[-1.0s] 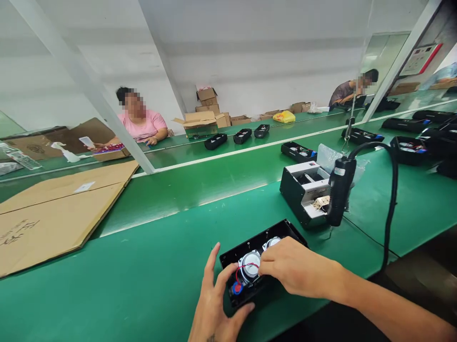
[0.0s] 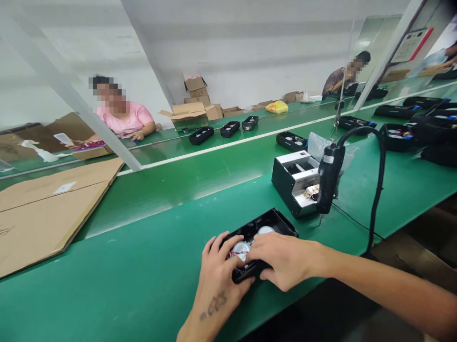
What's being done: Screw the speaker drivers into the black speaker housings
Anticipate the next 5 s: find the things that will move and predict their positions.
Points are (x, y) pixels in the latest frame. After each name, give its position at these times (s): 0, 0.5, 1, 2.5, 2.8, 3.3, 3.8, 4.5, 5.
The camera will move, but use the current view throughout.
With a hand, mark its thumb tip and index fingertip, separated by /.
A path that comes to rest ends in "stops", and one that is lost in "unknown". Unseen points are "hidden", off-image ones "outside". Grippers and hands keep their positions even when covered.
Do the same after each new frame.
black speaker housing with two silver drivers: (256, 246) (245, 240) (245, 239) (249, 238) (254, 249) (254, 252) (256, 249) stops
black electric screwdriver: (329, 178) (329, 178) (329, 178) (329, 178) (329, 178) (331, 184) (354, 155) (350, 199) (339, 214)
left hand: (243, 273)/(245, 267) (242, 250)/(225, 247) (242, 249)/(226, 246) (245, 257)/(227, 255) (244, 269)/(244, 273) (243, 268)/(244, 272) (246, 266)/(245, 267) (247, 265)/(248, 270) (245, 266)/(247, 270)
right hand: (264, 278)/(253, 271) (245, 250)/(238, 238) (244, 252)/(244, 239) (246, 257)/(232, 244) (328, 193)/(332, 179) (311, 189)/(314, 182) (320, 165)/(330, 160) (294, 219)/(299, 194) (282, 235)/(285, 220)

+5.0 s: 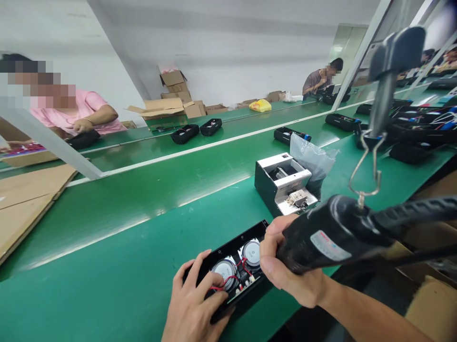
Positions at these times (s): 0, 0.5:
black electric screwdriver: (325, 237) (324, 271)
right hand: (261, 269)/(265, 248) (256, 289)/(266, 256)

